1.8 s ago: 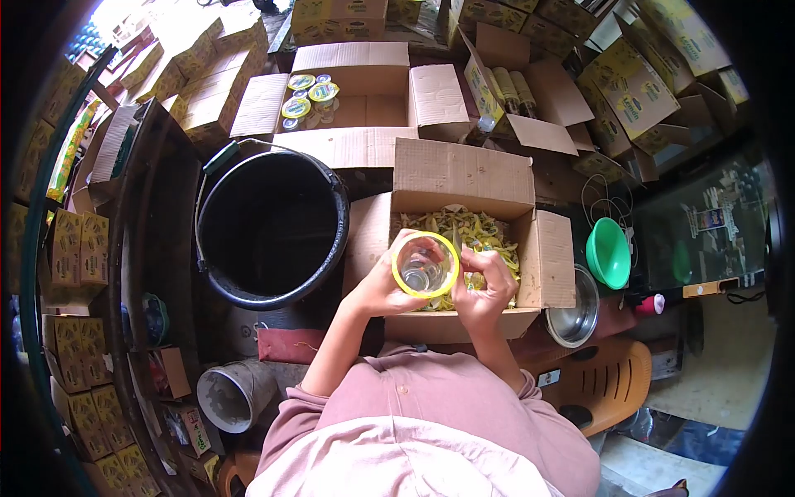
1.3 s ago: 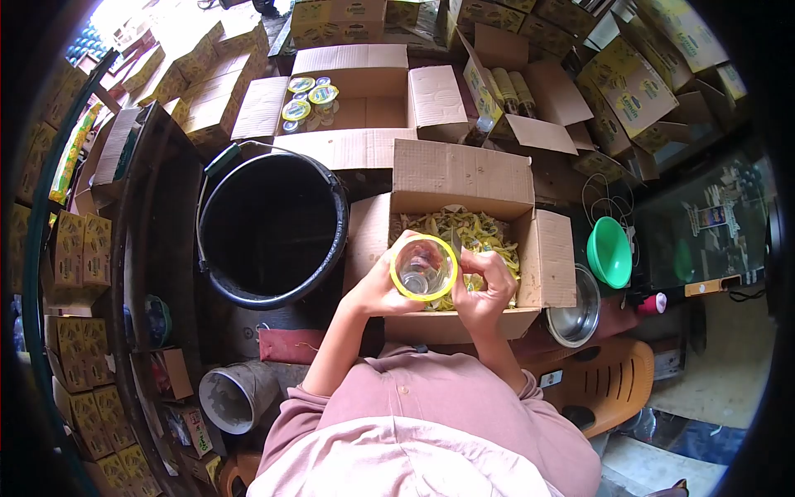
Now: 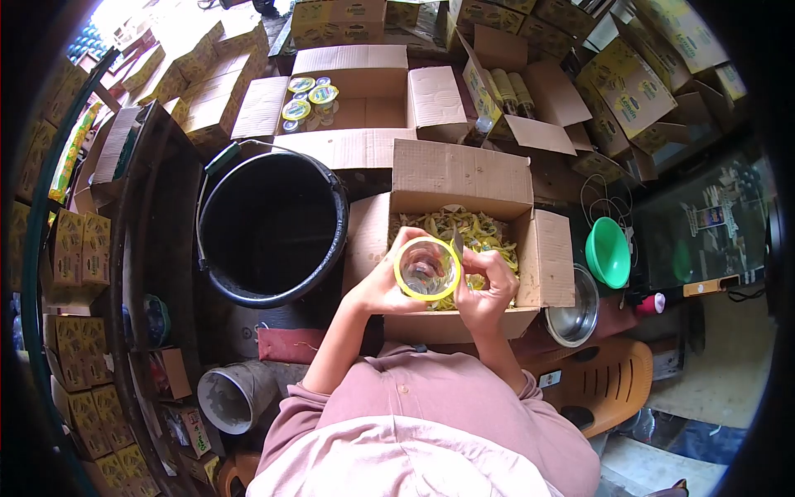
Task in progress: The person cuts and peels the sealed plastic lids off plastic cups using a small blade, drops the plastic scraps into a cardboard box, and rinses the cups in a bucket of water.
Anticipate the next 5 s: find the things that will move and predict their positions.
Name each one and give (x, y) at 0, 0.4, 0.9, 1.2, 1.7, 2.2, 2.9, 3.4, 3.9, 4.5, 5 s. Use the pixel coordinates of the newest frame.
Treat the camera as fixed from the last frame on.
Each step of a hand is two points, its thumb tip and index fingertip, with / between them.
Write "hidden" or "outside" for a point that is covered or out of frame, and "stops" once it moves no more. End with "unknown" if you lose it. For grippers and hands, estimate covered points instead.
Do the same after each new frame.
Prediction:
clear plastic cup with yellow rim: (427, 270) (420, 252) (425, 259) (423, 258) (413, 257) (402, 248) (413, 260) (418, 261) stops
small metal blade: (458, 242) (464, 243) (461, 239) (466, 239) (471, 273) (460, 267) (434, 253) (437, 257) stops
left hand: (435, 304)/(439, 247) (427, 275)/(424, 227) (441, 285)/(433, 235) (437, 277)/(429, 231) (418, 265)/(414, 227) (427, 265)/(386, 217) (432, 283)/(399, 226) (432, 283)/(405, 227) (435, 288)/(404, 225) (432, 288)/(408, 228) (434, 290)/(411, 228)
right hand: (456, 263)/(462, 252) (458, 261)/(465, 252) (458, 259)/(464, 251) (461, 260)/(469, 251) (482, 274)/(481, 231) (484, 253)/(482, 242) (460, 272)/(454, 259) (462, 276)/(456, 263) (466, 270)/(462, 259) (469, 272)/(463, 260) (471, 276)/(463, 264)

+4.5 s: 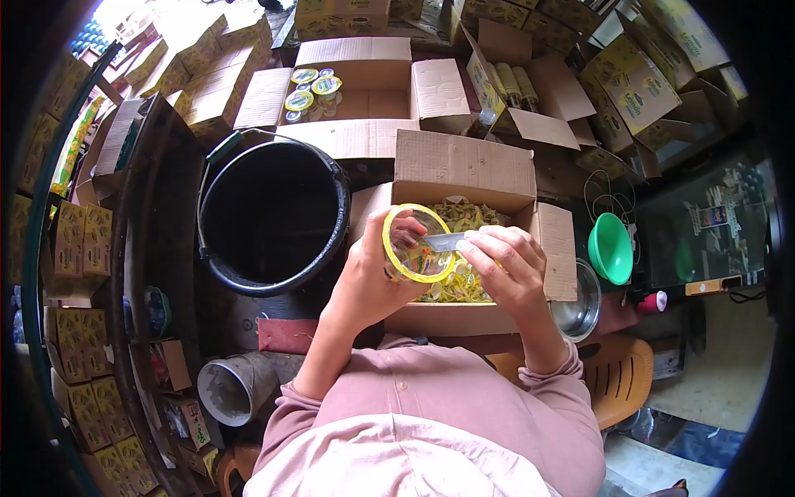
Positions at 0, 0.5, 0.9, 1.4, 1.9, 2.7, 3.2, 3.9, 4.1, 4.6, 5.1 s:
clear plastic cup with yellow rim: (415, 245) (420, 247) (424, 251) (423, 251) (426, 249) (432, 254) (431, 251) (428, 247) (427, 247) (420, 243) (404, 239)
small metal blade: (442, 241) (444, 246) (440, 248) (433, 244) (463, 236) (459, 248) (472, 206) (456, 199) (455, 202) (446, 206) (483, 225)
left hand: (433, 275)/(409, 213) (434, 277)/(412, 213) (432, 280)/(416, 213) (433, 280)/(418, 214) (441, 283)/(422, 218) (438, 285)/(423, 215) (427, 274)/(429, 214) (421, 266)/(428, 212) (424, 265)/(428, 211) (416, 262)/(420, 208) (415, 256)/(383, 206)
right hand: (471, 259)/(465, 246) (473, 264)/(465, 251) (470, 263)/(461, 252) (461, 259)/(451, 246) (484, 239)/(479, 237) (485, 263)/(482, 253) (484, 229)/(482, 219) (456, 223)/(464, 216) (452, 222)/(460, 218) (455, 228)/(460, 227) (479, 246)/(484, 243)

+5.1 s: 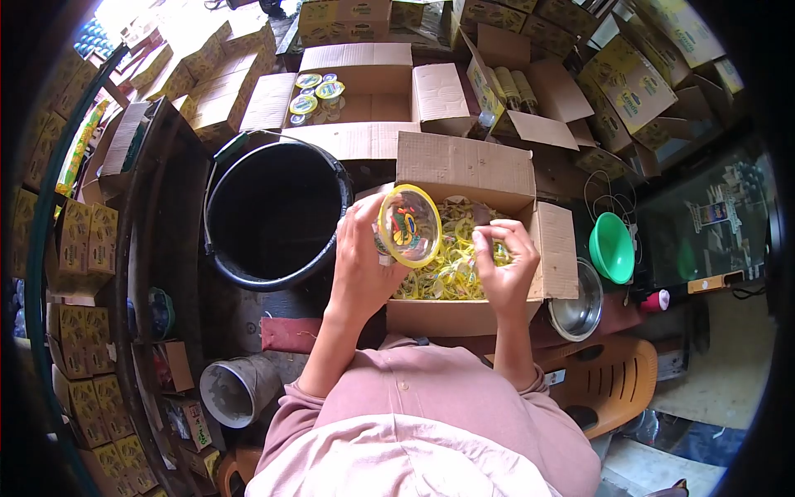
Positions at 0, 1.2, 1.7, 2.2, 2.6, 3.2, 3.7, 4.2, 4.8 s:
clear plastic cup with yellow rim: (404, 229) (439, 266) (423, 274) (396, 285) (347, 302) (347, 307) (319, 319) (328, 345) (335, 343)
small metal blade: (481, 217) hidden (580, 298) (593, 293) (589, 293) (593, 289) (614, 262) (393, 284) (399, 290)
left hand: (415, 247)/(384, 195) (462, 268)/(431, 236) (448, 276)/(412, 245) (424, 286)/(387, 255) (373, 299)/(334, 272) (375, 303)/(333, 276) (343, 318)/(298, 288) (348, 349)/(302, 317) (363, 348)/(307, 327)
right hand: (477, 238)/(482, 235) (562, 285)/(565, 286) (577, 303)/(582, 300) (588, 292)/(598, 284) (589, 299)/(599, 287) (593, 298)/(605, 283) (608, 265)/(620, 259) (393, 290)/(391, 270) (387, 320)/(381, 308)

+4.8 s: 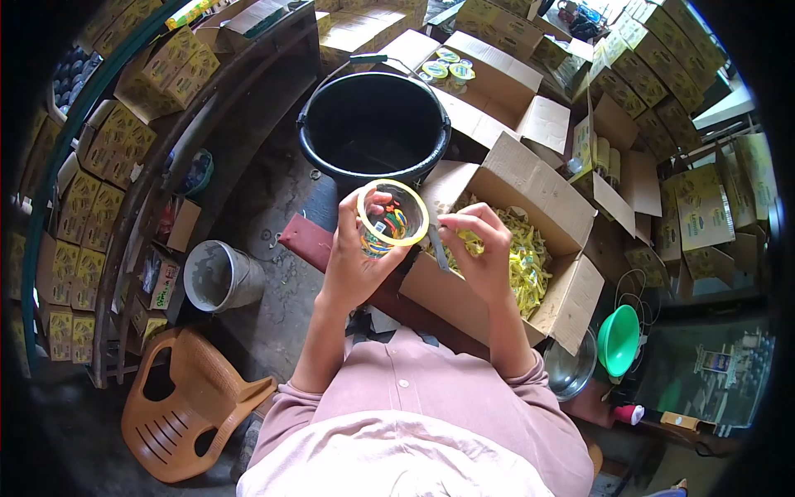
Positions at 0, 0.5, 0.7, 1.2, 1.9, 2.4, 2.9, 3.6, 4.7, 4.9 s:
clear plastic cup with yellow rim: (389, 221) (400, 224) (404, 225) (402, 222) (467, 213) (500, 198) (448, 118) (430, 111) (595, 161) (569, 167)
left hand: (408, 243)/(377, 191) (412, 248)/(385, 198) (415, 248)/(392, 199) (417, 247)/(388, 192) (476, 225)/(460, 181) (490, 186)/(484, 168) (369, 145)/(337, 131) (353, 133)/(331, 120) (351, 134)/(331, 125) (348, 138)/(330, 126)
right hand: (441, 232)/(445, 218) (441, 252)/(441, 245) (444, 251)/(441, 241) (486, 228)/(488, 226) (517, 261)/(529, 232) (506, 238)/(519, 216) (456, 136)/(459, 105) (434, 145)/(432, 116) (598, 165)/(609, 159) (571, 170)/(578, 161)

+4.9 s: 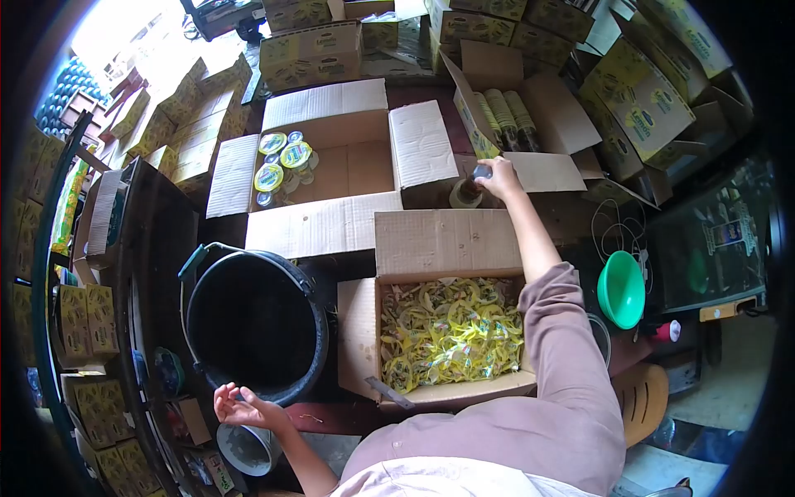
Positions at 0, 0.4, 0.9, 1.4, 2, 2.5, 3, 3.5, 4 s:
small metal blade: (390, 393) (390, 393) (390, 393) (390, 393) (390, 393) (389, 389) (292, 364) (221, 369) (222, 365)
plastic cup with yellow lemon lid: (296, 157) (296, 157) (292, 157) (322, 173) (295, 355) (209, 361) (235, 358) stops
left hand: (240, 390)/(219, 396) (244, 389)/(223, 396) (250, 383)/(227, 391) (254, 381)/(228, 383) (302, 400)/(230, 388) (231, 368)/(214, 353) (259, 362)/(213, 348) (255, 363)/(211, 350) (260, 360)/(215, 344)
right hand: (478, 182)/(479, 163) (479, 182)/(484, 152) (293, 175)/(296, 145) (319, 193)/(322, 153) (302, 389)/(278, 323) (382, 390)/(395, 356) (309, 376)/(298, 352) (244, 376)/(221, 361) (244, 372)/(224, 359)

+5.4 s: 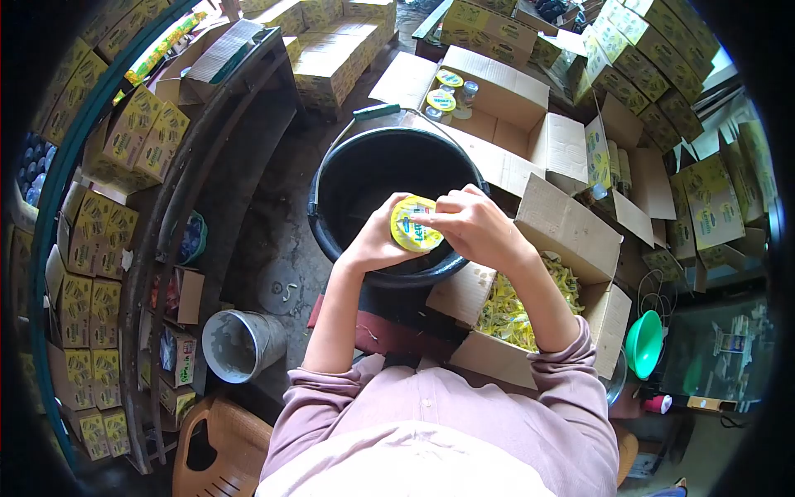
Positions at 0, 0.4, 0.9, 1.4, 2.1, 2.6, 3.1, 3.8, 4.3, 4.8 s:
small metal blade: hidden hidden (423, 224) (429, 227) (484, 247) (490, 272) (493, 276) (498, 279) (501, 278) (505, 274)
plastic cup with yellow lemon lid: (416, 225) (420, 228) (422, 229) (424, 230) (378, 217) (378, 202) (366, 170) (366, 157) (367, 161) (345, 214)
left hand: (431, 252)/(419, 200) (432, 255)/(426, 207) (434, 256)/(427, 208) (436, 252)/(428, 209) (395, 236)/(402, 199) (384, 227)/(396, 191) (369, 199)/(373, 177) (368, 188)/(375, 162) (378, 191)/(382, 158) (358, 237)/(354, 215)
right hand: (445, 231)/(417, 222) (439, 227)/(410, 225) (461, 232)/(438, 230) (468, 232)/(441, 231) (489, 264)/(489, 242) (488, 288)/(493, 266) (491, 290)/(497, 271) (496, 295)/(502, 276) (497, 296)/(502, 275) (502, 292)/(511, 268)

